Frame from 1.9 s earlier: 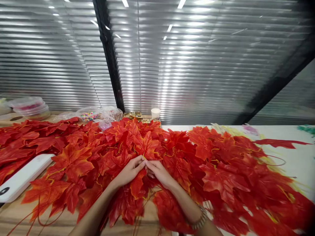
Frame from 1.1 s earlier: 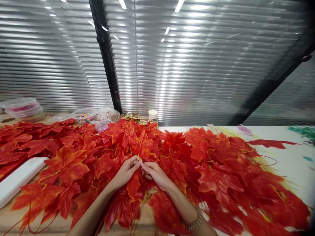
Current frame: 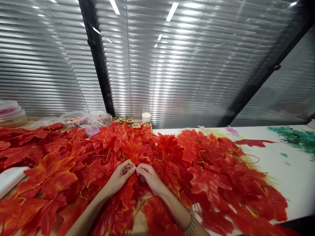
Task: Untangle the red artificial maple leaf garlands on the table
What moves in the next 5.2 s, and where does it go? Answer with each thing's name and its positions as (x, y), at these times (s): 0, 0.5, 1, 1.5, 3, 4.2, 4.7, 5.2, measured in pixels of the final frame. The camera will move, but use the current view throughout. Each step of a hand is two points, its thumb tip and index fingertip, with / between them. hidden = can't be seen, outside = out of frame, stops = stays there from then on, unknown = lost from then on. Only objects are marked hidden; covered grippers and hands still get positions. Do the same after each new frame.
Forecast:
right hand: (137, 168)/(139, 175) (136, 169)/(138, 176) (135, 168)/(137, 173) (134, 167)/(134, 170) stops

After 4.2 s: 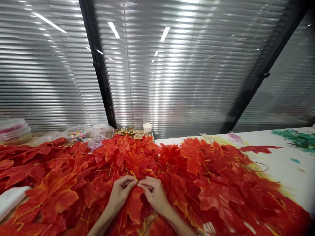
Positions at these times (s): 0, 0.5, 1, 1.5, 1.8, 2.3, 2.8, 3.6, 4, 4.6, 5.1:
red maple leaf garland: (136, 180) (137, 181) (139, 182) (139, 182) (138, 183) (137, 183) (139, 187) (140, 188) (140, 188) (139, 187) (137, 189)
left hand: (137, 181)/(138, 183) (138, 181)/(138, 182) (139, 182)/(139, 183) (139, 183)/(140, 185) (139, 183)/(139, 184) (139, 184)/(139, 185) (141, 187)/(138, 191) (142, 190)/(140, 191) (142, 189)/(140, 189) stops
right hand: (141, 184)/(135, 186) (140, 184)/(136, 185) (141, 185)/(137, 186) (141, 185)/(138, 186) (140, 186)/(137, 187) (141, 187)/(138, 190) (142, 191)/(142, 196) (143, 191)/(143, 195) (142, 190)/(143, 194) (143, 186)/(145, 185) (141, 189)/(144, 185)

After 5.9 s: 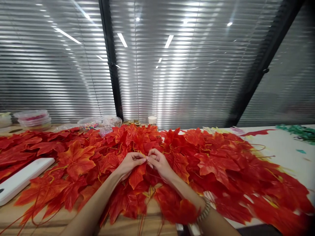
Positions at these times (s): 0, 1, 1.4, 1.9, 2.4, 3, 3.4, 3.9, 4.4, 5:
red maple leaf garland: (144, 159) (146, 161) (147, 156) (144, 151) (140, 151) (138, 149) (138, 148) (132, 144) (131, 146) (108, 137)
left hand: (148, 161)/(147, 160) (150, 162)/(146, 164) (149, 157)/(148, 154) (142, 151)/(145, 152) (137, 150)/(142, 150) (133, 151)/(140, 148) (134, 148)/(138, 146) (129, 144)/(129, 142) (128, 144)/(130, 142) (106, 138)/(105, 136)
right hand: (147, 157)/(149, 157) (147, 156)/(150, 156) (150, 151)/(150, 153) (146, 158)/(142, 156) (148, 156)/(146, 157) (149, 155)/(146, 156) (148, 157)/(146, 156) (149, 158)/(148, 158) (152, 152)/(151, 155) (153, 151)/(150, 152)

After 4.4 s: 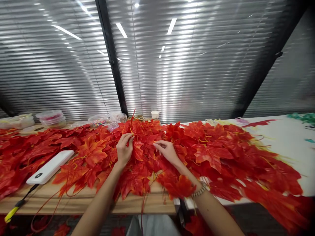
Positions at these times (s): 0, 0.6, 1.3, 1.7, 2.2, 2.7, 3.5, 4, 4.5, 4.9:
red maple leaf garland: (135, 140) (115, 133) (117, 135) (122, 133) (130, 140) (123, 137) (133, 140) (143, 148) (146, 148) (139, 145)
left hand: (133, 138)/(135, 137) (114, 134)/(113, 132) (115, 135)/(115, 133) (117, 133)/(122, 130) (122, 136)/(123, 134) (109, 133)/(118, 130) (121, 134)/(128, 135) (135, 138)/(150, 140) (139, 139)/(153, 142) (129, 135)/(142, 138)
right hand: (154, 145)/(153, 147) (155, 144)/(153, 145) (161, 140)/(158, 137) (159, 143)/(155, 140) (157, 145)/(154, 144) (159, 142)/(157, 142) (181, 133)/(163, 137) (178, 133)/(173, 135) (176, 134)/(175, 135) (166, 138)/(164, 139)

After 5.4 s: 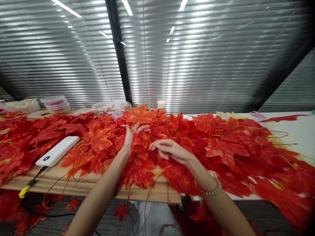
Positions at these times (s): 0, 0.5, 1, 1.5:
red maple leaf garland: (142, 131) (146, 130) (162, 115) (200, 110)
left hand: (125, 122)/(141, 122) (134, 122)/(149, 123) (150, 131)/(155, 125) (156, 161)/(162, 161)
right hand: (157, 146)/(153, 151) (153, 151)/(146, 158) (167, 132)/(161, 132) (183, 126)/(178, 119)

